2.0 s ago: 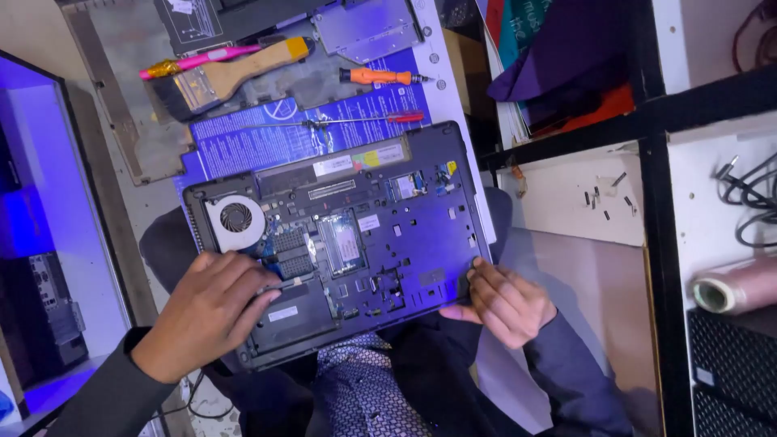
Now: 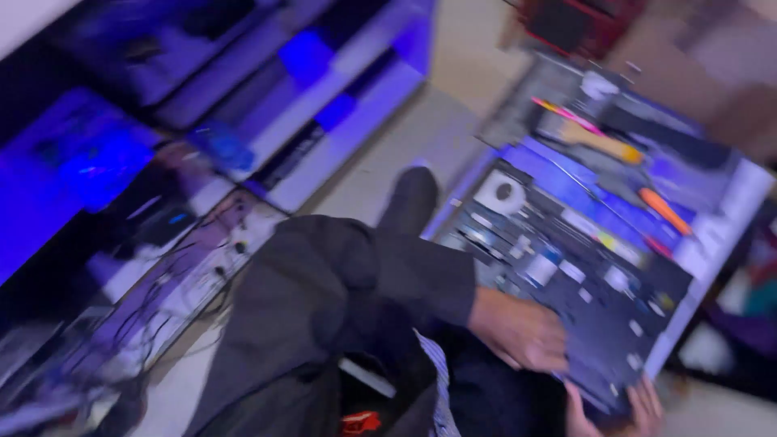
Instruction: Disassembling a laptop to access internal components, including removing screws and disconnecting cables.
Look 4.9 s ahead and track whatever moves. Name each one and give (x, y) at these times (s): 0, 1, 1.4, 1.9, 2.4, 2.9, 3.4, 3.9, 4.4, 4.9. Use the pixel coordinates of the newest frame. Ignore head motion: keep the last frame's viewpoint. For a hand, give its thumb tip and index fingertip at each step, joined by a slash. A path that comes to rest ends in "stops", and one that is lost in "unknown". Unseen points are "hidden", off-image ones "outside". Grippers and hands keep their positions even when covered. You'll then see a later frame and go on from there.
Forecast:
orange-handled screwdriver: (664, 211) (664, 211) (664, 211) (664, 211) (664, 211) (664, 211) (664, 211) (672, 221) (690, 259) (654, 268)
left hand: (535, 379)/(563, 369) (646, 421)/(635, 400) (653, 426)/(639, 403) (622, 271)/(630, 260) (567, 258)/(620, 257) (581, 256)/(620, 257) (585, 252)/(622, 255) (524, 221)/(540, 216) (550, 266)/(575, 264) (531, 281)/(566, 276)

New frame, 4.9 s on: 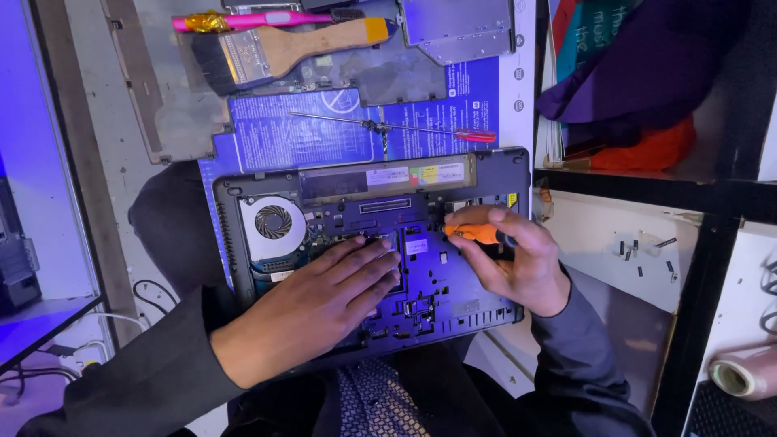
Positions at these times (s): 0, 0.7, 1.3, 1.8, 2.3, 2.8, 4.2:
orange-handled screwdriver: (476, 232) (479, 237) (454, 242) (449, 238) (446, 234) (441, 233) (577, 256)
left hand: (370, 307)/(398, 273) (363, 312)/(381, 286) (421, 250)/(444, 227) (463, 253)/(465, 208) (462, 256)/(476, 211) (463, 259)/(465, 226) (420, 267)/(418, 256)
right hand: (457, 244)/(491, 212) (466, 250)/(494, 237) (474, 251)/(451, 234) (452, 255)/(479, 245) (459, 250)/(482, 244) (466, 256)/(472, 250) (589, 258)/(609, 251)

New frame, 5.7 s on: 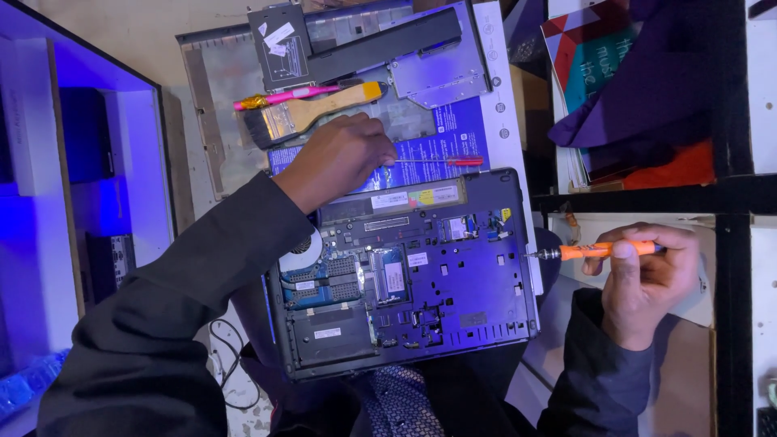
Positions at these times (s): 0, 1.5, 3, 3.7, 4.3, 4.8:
orange-handled screwdriver: (595, 250) hidden (569, 309) (588, 269) hidden hidden
black plastic laptop bottom chassis: (398, 272) (398, 272) (420, 276) (434, 274) (410, 239) (439, 286)
left hand: (389, 156)/(392, 159) (396, 249)/(387, 222) (291, 268)/(257, 198) (282, 231)/(261, 204) (294, 257)/(279, 213) (286, 256)/(265, 202)
right hand: (620, 241)/(636, 238) (437, 284)/(441, 246) (536, 246)/(529, 231) (562, 264)/(562, 244) unknown

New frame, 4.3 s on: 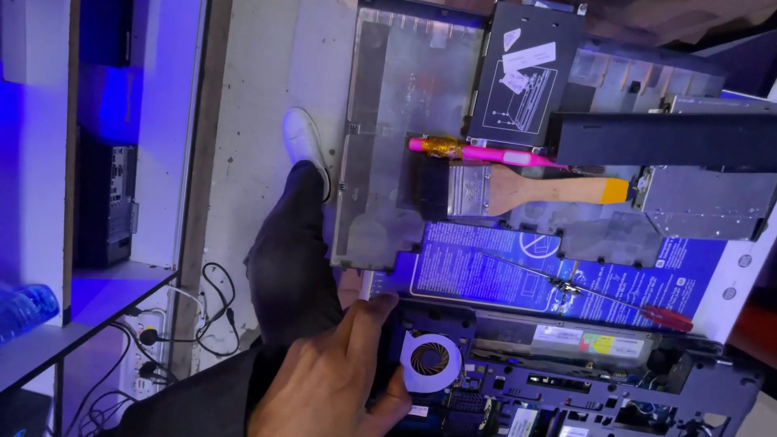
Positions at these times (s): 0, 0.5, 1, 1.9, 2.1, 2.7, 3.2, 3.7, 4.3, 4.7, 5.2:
black plastic laptop bottom chassis: (568, 415) (538, 422) outside outside outside outside outside outside (618, 191) (590, 169) (593, 170)
wooden paintbrush with yellow tip: (516, 191) (516, 191) (516, 191) (516, 191) (516, 191) (509, 189) (506, 205) (365, 332) (374, 121) (381, 168) (287, 175)
pink toothbrush: (498, 154) (498, 154) (498, 154) (498, 154) (498, 154) (498, 154) (536, 165) (429, 275) (418, 36) (422, 89) (307, 49)
left hand: (405, 378)/(394, 299) (395, 374)/(390, 295) outside/(440, 367) unknown

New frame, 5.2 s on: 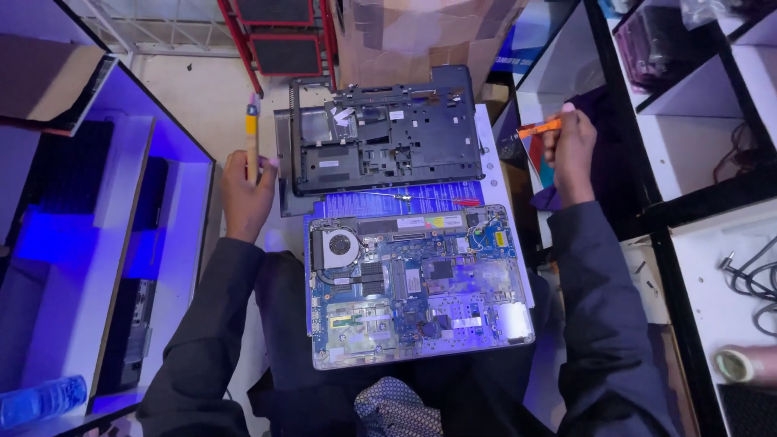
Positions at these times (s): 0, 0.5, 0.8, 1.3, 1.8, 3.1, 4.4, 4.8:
orange-handled screwdriver: (543, 126) (502, 172) (495, 166) (492, 176) stops
wooden paintbrush with yellow tip: (253, 152) (229, 193) (232, 209) (215, 228) (214, 333) (317, 401) stops
pink toothbrush: (254, 109) (218, 150) (218, 164) (200, 183) (187, 297) hidden outside outside
left hand: (273, 161)/(261, 167) (251, 192)/(247, 199) (253, 210)/(251, 218) (235, 225)/(240, 237) (214, 354)/(244, 337) outside outside outside
right hand: (562, 112)/(549, 122) (502, 178)/(513, 174) (492, 175)/(506, 180) (517, 163)/(516, 166) (424, 311)/(414, 300) (319, 415)/(314, 415) (322, 401)/(321, 410) (320, 408)/(320, 417)

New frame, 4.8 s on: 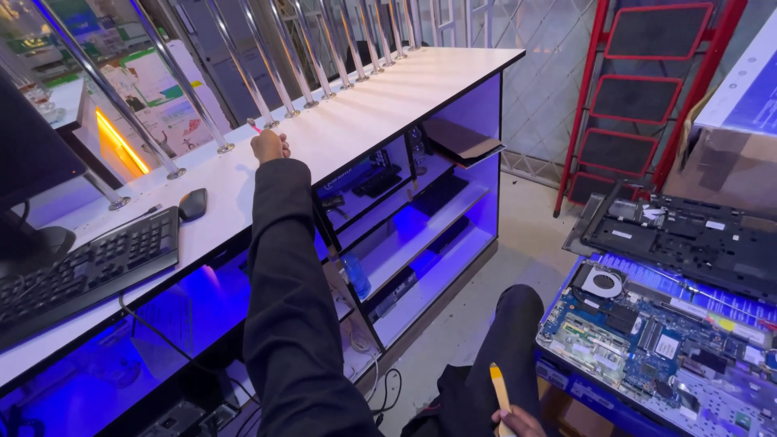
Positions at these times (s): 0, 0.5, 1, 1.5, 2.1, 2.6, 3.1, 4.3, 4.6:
wooden paintbrush with yellow tip: (503, 401) (508, 408) (516, 405) (543, 356) (580, 379) (687, 404) (676, 413) outside outside
pink toothbrush: (257, 129) (259, 129) (263, 129) (261, 101) (399, 160) (336, 254) (481, 279) (581, 209) (659, 245)
left hand: (269, 138)/(275, 136) (268, 142)/(273, 138) (269, 144)/(278, 141) (260, 113)/(283, 119) (397, 172)/(402, 201) (340, 268)/(354, 290) (479, 290)/(480, 316) (580, 219)/(588, 228) (639, 234)/(649, 232)
right hand: (500, 410)/(493, 418) (502, 414)/(498, 424) (510, 418)/(503, 414) (521, 363)/(527, 386) (554, 374)/(560, 403) (709, 419)/(632, 401) (669, 412)/(643, 412) outside outside

